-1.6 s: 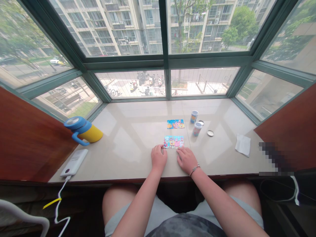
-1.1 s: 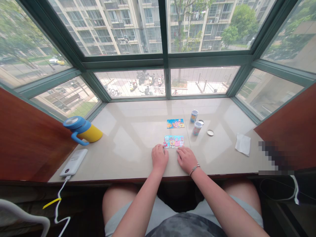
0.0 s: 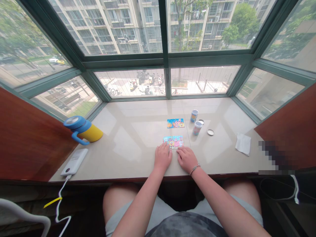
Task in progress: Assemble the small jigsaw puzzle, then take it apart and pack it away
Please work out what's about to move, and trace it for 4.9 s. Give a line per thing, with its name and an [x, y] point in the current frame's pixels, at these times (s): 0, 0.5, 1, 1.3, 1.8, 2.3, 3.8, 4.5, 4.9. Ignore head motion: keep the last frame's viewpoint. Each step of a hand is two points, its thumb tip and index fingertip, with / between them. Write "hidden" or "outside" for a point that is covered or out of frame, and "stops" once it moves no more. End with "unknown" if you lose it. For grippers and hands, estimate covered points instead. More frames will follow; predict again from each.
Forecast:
left hand: [170, 151]/[171, 145] [169, 151]/[169, 145] [169, 150]/[166, 143] [168, 150]/[165, 142] [170, 151]/[172, 147] [169, 150]/[168, 144] stops
right hand: [180, 155]/[176, 152] [180, 155]/[176, 152] [180, 155]/[176, 152] [180, 155]/[177, 152] [180, 155]/[177, 148] [181, 155]/[178, 149] [182, 154]/[181, 147] stops

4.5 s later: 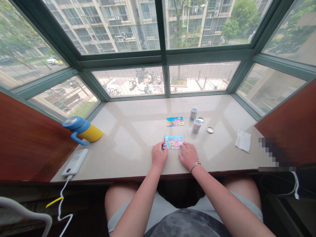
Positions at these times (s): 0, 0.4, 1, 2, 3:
left hand: [165, 147]/[165, 143] [165, 147]/[165, 142] [166, 146]/[165, 141] [169, 138]/[167, 139] [174, 140]/[171, 139]

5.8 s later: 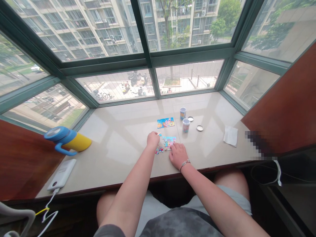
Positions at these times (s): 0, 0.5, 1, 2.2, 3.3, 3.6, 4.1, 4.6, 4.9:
left hand: [158, 136]/[158, 134] [160, 136]/[160, 135] [155, 139]/[155, 140] [156, 141]/[157, 140] [155, 141]/[155, 144] [154, 139]/[155, 141] [160, 139]/[162, 138] [158, 136]/[158, 138] [153, 139]/[152, 141]

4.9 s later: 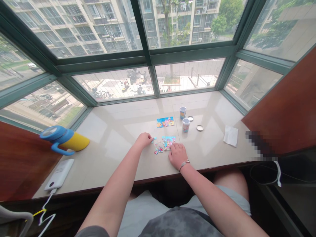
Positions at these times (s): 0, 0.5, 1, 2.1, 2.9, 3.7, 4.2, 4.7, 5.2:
bunch of loose jigsaw pieces: [157, 148] [157, 148] [157, 148] [157, 149] [156, 150] hidden hidden hidden [138, 151]
left hand: [152, 139]/[151, 141] [159, 142]/[159, 141] [155, 142]/[156, 143] [157, 149]/[157, 149] [159, 153]/[159, 151] [165, 145]/[160, 136] [160, 144]/[162, 139] [157, 145]/[159, 143] [160, 142]/[161, 138]

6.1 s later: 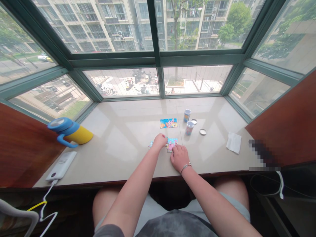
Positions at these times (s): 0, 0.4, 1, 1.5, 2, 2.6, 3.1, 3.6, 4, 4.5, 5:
left hand: [167, 139]/[165, 138] [166, 140]/[166, 139] [156, 143]/[156, 143] [158, 144]/[157, 144] [156, 144]/[156, 144] [154, 142]/[154, 142] [154, 141]/[155, 141] [169, 145]/[168, 145] [155, 142]/[157, 144] stops

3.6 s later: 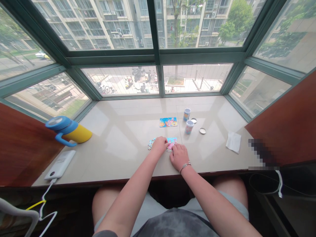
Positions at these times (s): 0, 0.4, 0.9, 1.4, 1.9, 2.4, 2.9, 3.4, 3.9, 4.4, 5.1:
left hand: [169, 144]/[167, 144] [155, 141]/[157, 143] [156, 142]/[157, 141] [155, 141]/[155, 143] [162, 144]/[162, 143] [167, 145]/[166, 145] [154, 141]/[154, 140] [169, 141]/[171, 139] [170, 140]/[171, 139] [171, 140]/[171, 138] [175, 143]/[174, 144]

